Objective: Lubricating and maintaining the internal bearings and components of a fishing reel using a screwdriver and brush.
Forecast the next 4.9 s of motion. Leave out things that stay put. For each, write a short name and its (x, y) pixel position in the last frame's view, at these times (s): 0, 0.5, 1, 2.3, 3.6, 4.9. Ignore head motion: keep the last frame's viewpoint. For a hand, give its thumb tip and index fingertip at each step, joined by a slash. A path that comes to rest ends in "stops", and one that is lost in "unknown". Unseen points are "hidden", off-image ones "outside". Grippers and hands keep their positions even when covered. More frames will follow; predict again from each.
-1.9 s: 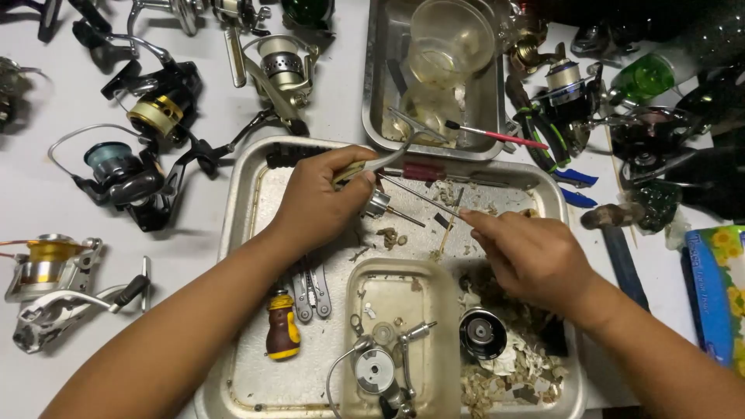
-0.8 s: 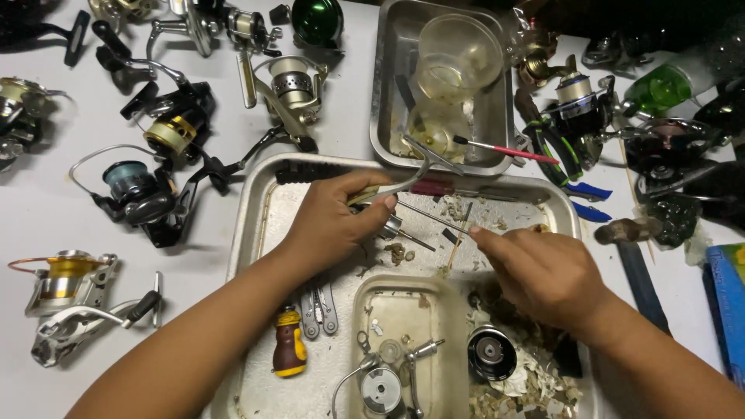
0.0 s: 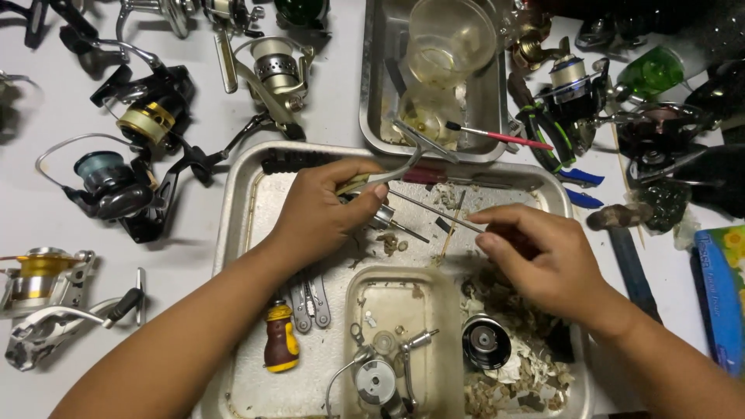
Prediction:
long thin red-handled screwdriver: (468, 225) (467, 231) (468, 237) (474, 240) (477, 223) (472, 236)
left hand: (385, 187)/(388, 176) (384, 192)/(388, 180) (386, 203)/(394, 185) (397, 210)/(399, 196) (366, 163)/(399, 167) (394, 202)/(398, 184)
right hand: (480, 241)/(472, 219) (481, 242)/(467, 220) (489, 249)/(472, 231) (486, 260)/(479, 240) (513, 247)/(493, 222) (484, 257)/(478, 240)

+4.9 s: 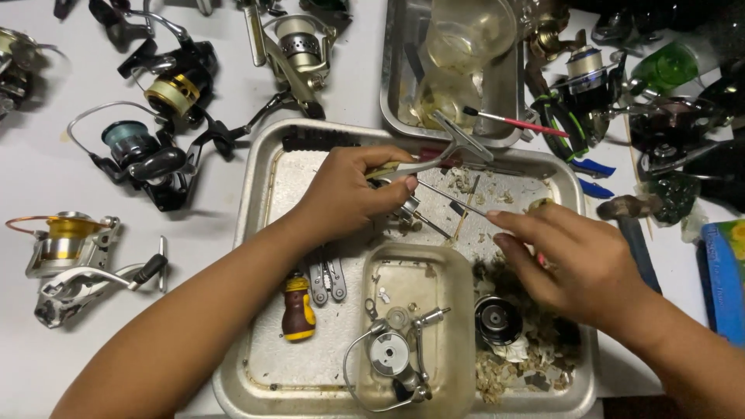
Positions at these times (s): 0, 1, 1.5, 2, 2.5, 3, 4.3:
silver fishing reel body: (396, 186) (401, 186) (404, 188) (403, 187) (409, 197) (410, 199) (402, 189)
long thin red-handled screwdriver: (489, 218) (489, 227) (489, 224) (494, 218) (498, 232) (499, 222) (511, 221)
left hand: (412, 182)/(415, 166) (413, 192)/(417, 178) (420, 197)/(421, 183) (416, 193)/(418, 183) (427, 210)/(429, 197) (413, 167)/(398, 197) (400, 147)/(388, 184)
right hand: (500, 239)/(495, 222) (501, 243)/(486, 219) (503, 252)/(491, 225) (516, 220)/(494, 212) (506, 250)/(493, 227) (521, 240)/(504, 225) (543, 233)/(529, 222)

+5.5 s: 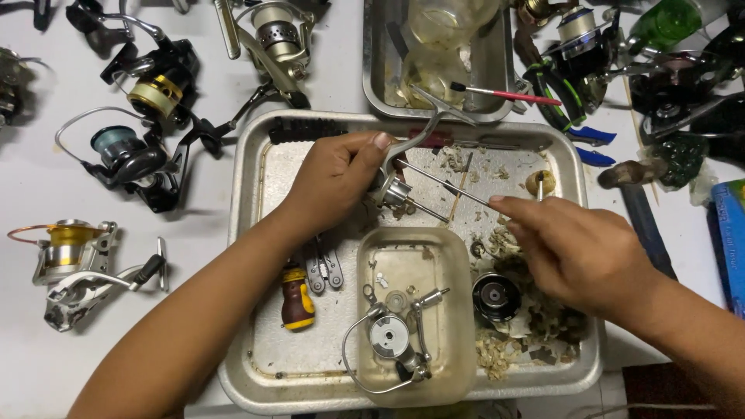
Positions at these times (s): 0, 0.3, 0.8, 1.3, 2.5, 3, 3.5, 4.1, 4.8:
silver fishing reel body: (390, 179) (393, 182) (391, 183) (371, 134) (411, 136) (412, 138) (408, 134) (428, 120) (391, 142)
long thin red-handled screwdriver: (489, 204) (486, 205) (492, 208) (566, 147) (505, 62) (525, 56) (521, 67) (540, 94) (524, 140)
left hand: (384, 139)/(363, 176) (390, 143)/(372, 181) (389, 143)/(369, 182) (359, 109)/(390, 111) (393, 153)/(402, 120) (409, 193)/(396, 92) (409, 184)/(390, 73) (425, 158)/(429, 72) (390, 118)/(398, 129)
right hand: (513, 229)/(497, 205) (511, 228)/(493, 203) (514, 224)/(494, 202) (571, 167)/(565, 169) (467, 98)/(460, 94) (484, 95)/(475, 94) (485, 106)/(472, 101) (503, 114)/(489, 108) (542, 163)/(533, 138)

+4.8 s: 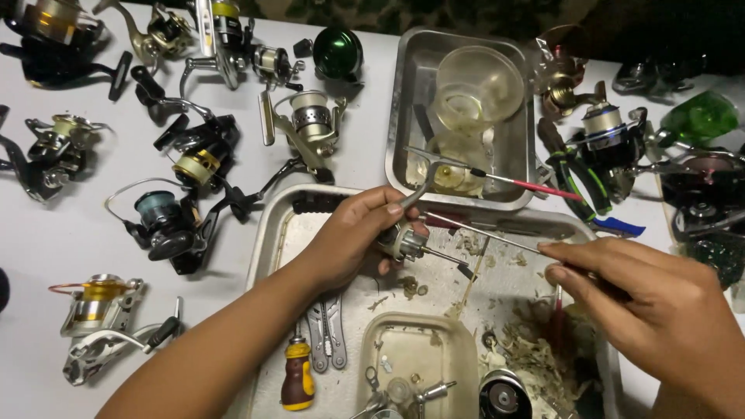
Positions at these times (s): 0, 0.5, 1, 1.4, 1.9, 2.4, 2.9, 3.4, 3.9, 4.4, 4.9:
silver fishing reel body: (404, 230) (403, 234) (404, 236) (404, 231) (412, 251) (409, 251) (404, 241) (407, 247) (406, 243) (408, 241) (412, 252)
long thin red-handled screwdriver: (536, 250) (521, 255) (521, 261) (495, 264) (512, 298) (509, 298) (511, 300) (515, 296) (515, 288) (510, 277) (531, 302)
left hand: (405, 208)/(412, 218) (405, 210)/(415, 218) (408, 212)/(413, 224) (411, 217)/(416, 229) (425, 245)/(423, 249) (428, 247)/(424, 250) (418, 234)/(421, 237) (422, 241)/(421, 243) (418, 236)/(422, 237) (420, 237)/(422, 241) (428, 251)/(431, 251)
right hand: (553, 278)/(545, 249) (536, 280)/(525, 254) (533, 285)/(522, 260) (513, 279)/(498, 258) (526, 308)/(485, 293) (515, 305)/(475, 298) (521, 313)/(473, 292) (525, 309)/(485, 287) (526, 302)/(499, 283) (530, 307)/(506, 272) (556, 326)/(521, 292)

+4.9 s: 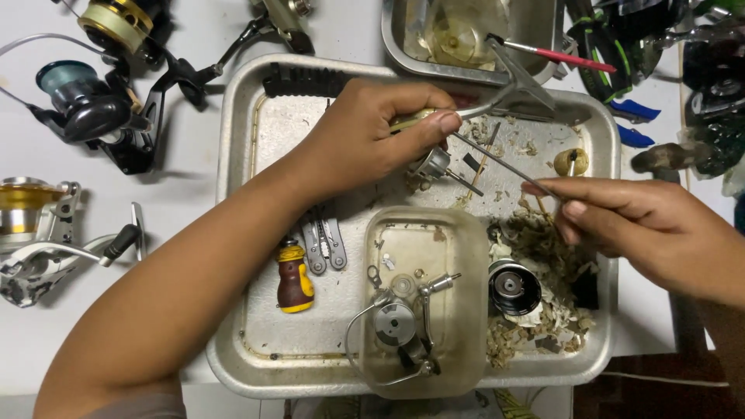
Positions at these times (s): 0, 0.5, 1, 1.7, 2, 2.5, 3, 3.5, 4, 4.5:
long thin red-handled screwdriver: (547, 192) (557, 144) (560, 165) (564, 174) (550, 152) (544, 158) (539, 169) (544, 159) (552, 172) (564, 164)
left hand: (453, 125)/(451, 130) (423, 78)/(451, 100) (422, 79)/(455, 91) (450, 122)/(465, 125) (442, 106)/(459, 86) (445, 118)/(465, 106) (451, 134)/(467, 121) (445, 123)/(462, 115) (444, 120)/(466, 108) (446, 120)/(468, 106)
right hand: (574, 214)/(535, 183) (581, 168)/(560, 126) (578, 184)/(547, 160) (594, 186)/(546, 166) (578, 165)/(556, 149) (573, 177)/(541, 148) (554, 188)/(531, 165) (570, 182)/(542, 148) (580, 196)/(549, 166) (588, 182)/(565, 163)

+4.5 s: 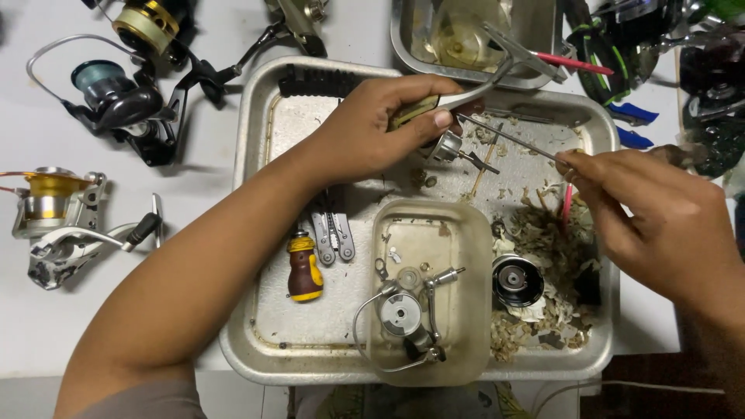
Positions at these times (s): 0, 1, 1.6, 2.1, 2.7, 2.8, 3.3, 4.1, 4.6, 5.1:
silver fishing reel body: (438, 119) (436, 118) (440, 121) (429, 103) (408, 83) (408, 84) (413, 81) (440, 99) (454, 82) (451, 83)
long thin red-handled screwdriver: (559, 161) (549, 144) (556, 149) (533, 173) (517, 204) (517, 204) (517, 204) hidden hidden hidden
tiny silver reel part: (395, 255) (395, 255) (395, 255) (395, 255) hidden hidden hidden (461, 102) hidden hidden
left hand: (447, 117)/(468, 105) (447, 120)/(453, 125) (448, 123)/(448, 129) (434, 102)/(440, 104) (392, 49)/(431, 57) (394, 51)/(426, 56) (394, 49)/(427, 52) (424, 85)/(449, 66) (441, 101)/(464, 64) (436, 99)/(456, 67)
right hand: (582, 179)/(560, 160) (553, 144)/(560, 145) (542, 150)/(543, 128) (532, 180)/(530, 169) (433, 262)/(418, 257) (410, 276)/(401, 265) (414, 265)/(417, 262) (467, 113)/(469, 91) (468, 109)/(469, 84) (467, 105)/(462, 90)

